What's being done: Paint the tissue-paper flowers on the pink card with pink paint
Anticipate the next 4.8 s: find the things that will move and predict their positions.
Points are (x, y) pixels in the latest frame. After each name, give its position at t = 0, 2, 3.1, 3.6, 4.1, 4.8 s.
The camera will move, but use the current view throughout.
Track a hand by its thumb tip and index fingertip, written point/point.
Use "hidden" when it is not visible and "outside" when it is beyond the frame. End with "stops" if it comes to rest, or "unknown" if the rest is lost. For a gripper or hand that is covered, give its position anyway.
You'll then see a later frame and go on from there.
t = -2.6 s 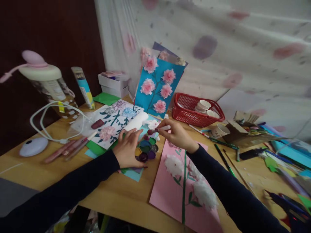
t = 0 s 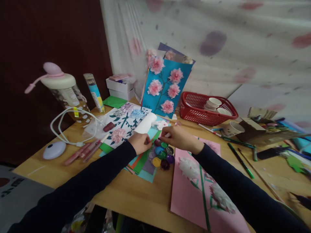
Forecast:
white-handled brush with pink bristles: (163, 138) hidden (227, 141) (233, 145) (250, 152) (231, 151)

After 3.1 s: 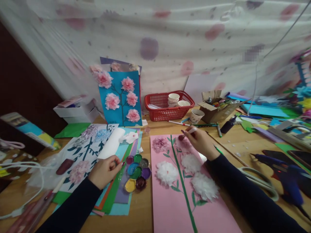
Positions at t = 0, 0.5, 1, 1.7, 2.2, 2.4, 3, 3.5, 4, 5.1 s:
white-handled brush with pink bristles: (188, 133) (195, 133) (206, 135) (193, 141) (181, 138) (184, 133) (199, 131) (204, 132) (205, 129) (183, 147)
flower-shaped paint palette: (136, 172) (136, 172) (136, 172) (136, 172) (136, 172) (136, 172) (136, 172) (133, 172) (131, 169) (145, 157)
left hand: (121, 163)/(116, 167) (121, 163)/(117, 167) (121, 164)/(116, 167) (122, 164)/(116, 170) (122, 164)/(116, 169) (122, 164)/(116, 170) (122, 165)/(116, 169) (123, 164)/(116, 170) (120, 162)/(121, 154) (136, 166)/(135, 148)
right hand: (183, 130)/(185, 136) (194, 125)/(197, 133) (204, 131)/(200, 137) (185, 141)/(186, 144) (178, 138)/(182, 143) (181, 133)/(183, 137) (198, 127)/(201, 133) (201, 129)/(201, 135) (201, 127)/(199, 132) (184, 148)/(184, 148)

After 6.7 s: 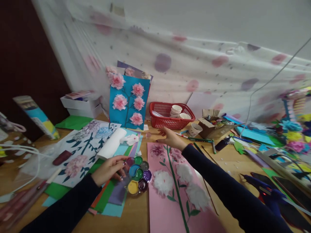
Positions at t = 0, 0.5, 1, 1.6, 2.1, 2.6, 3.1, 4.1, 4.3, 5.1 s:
small clear plastic cap: (148, 136) (148, 135) (151, 140) (147, 171) (144, 177) (139, 175) (143, 171) (133, 161) (132, 161) (132, 159)
left hand: (128, 164)/(129, 160) (128, 163)/(129, 158) (127, 163)/(129, 158) (128, 163)/(129, 158) (128, 163)/(129, 158) (129, 163)/(130, 158) (128, 164)/(130, 158) (127, 166)/(132, 159) (125, 167)/(132, 160) (123, 168)/(131, 162)
right hand: (158, 141)/(158, 132) (147, 138)/(148, 136) (152, 145)/(151, 141) (151, 176)/(148, 169) (150, 180)/(143, 174) (143, 186)/(139, 182) (143, 173)/(145, 173) (136, 164)/(131, 161) (136, 163)/(132, 161) (136, 158)/(134, 157)

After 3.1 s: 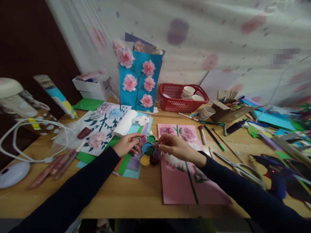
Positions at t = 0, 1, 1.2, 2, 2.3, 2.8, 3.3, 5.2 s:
small clear plastic cap: (156, 146) (146, 138) (144, 138) (144, 136) (144, 136) (147, 134) (147, 132) (142, 138)
right hand: (157, 147)/(158, 148) (150, 140)/(145, 138) (149, 140)/(145, 138) (149, 135)/(147, 134) (149, 138)/(146, 137) (150, 134)/(148, 133) (149, 133)/(147, 133) (147, 137)/(143, 140)

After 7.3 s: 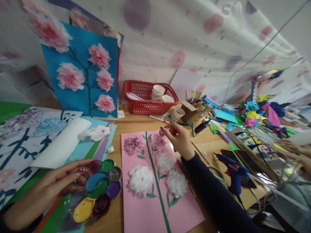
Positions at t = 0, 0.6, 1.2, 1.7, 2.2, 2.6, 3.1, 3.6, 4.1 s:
small clear plastic cap: (162, 132) (165, 133) (162, 138) (160, 135) (161, 129) (168, 133) (163, 139) (162, 131) (168, 136)
right hand: (162, 129)/(164, 130) (166, 134)/(168, 133) (165, 138)/(166, 136) (160, 136)/(162, 134) (162, 126)/(165, 129) (169, 132)/(171, 134) (163, 142)/(165, 139) (159, 133)/(161, 132) (169, 135)/(172, 137)

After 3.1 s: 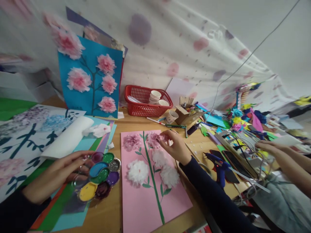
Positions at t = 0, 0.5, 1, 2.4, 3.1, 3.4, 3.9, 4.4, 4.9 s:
small clear plastic cap: (159, 138) (159, 131) (163, 135) (158, 132) (167, 129) (166, 133) (179, 133) (161, 138) (166, 125)
left hand: (89, 158)/(94, 155) (90, 157)/(92, 154) (92, 159)/(94, 154) (97, 162)/(96, 156) (97, 163)/(95, 156) (97, 163)/(96, 156) (97, 162)/(96, 156) (96, 161)/(96, 156) (93, 160)/(93, 155)
right hand: (159, 140)/(160, 138) (156, 132)/(158, 132) (164, 134)/(167, 136) (154, 136)/(156, 135) (164, 131)/(166, 132) (162, 137)/(164, 135) (181, 129)/(178, 137) (163, 137)/(165, 136) (164, 126)/(166, 127)

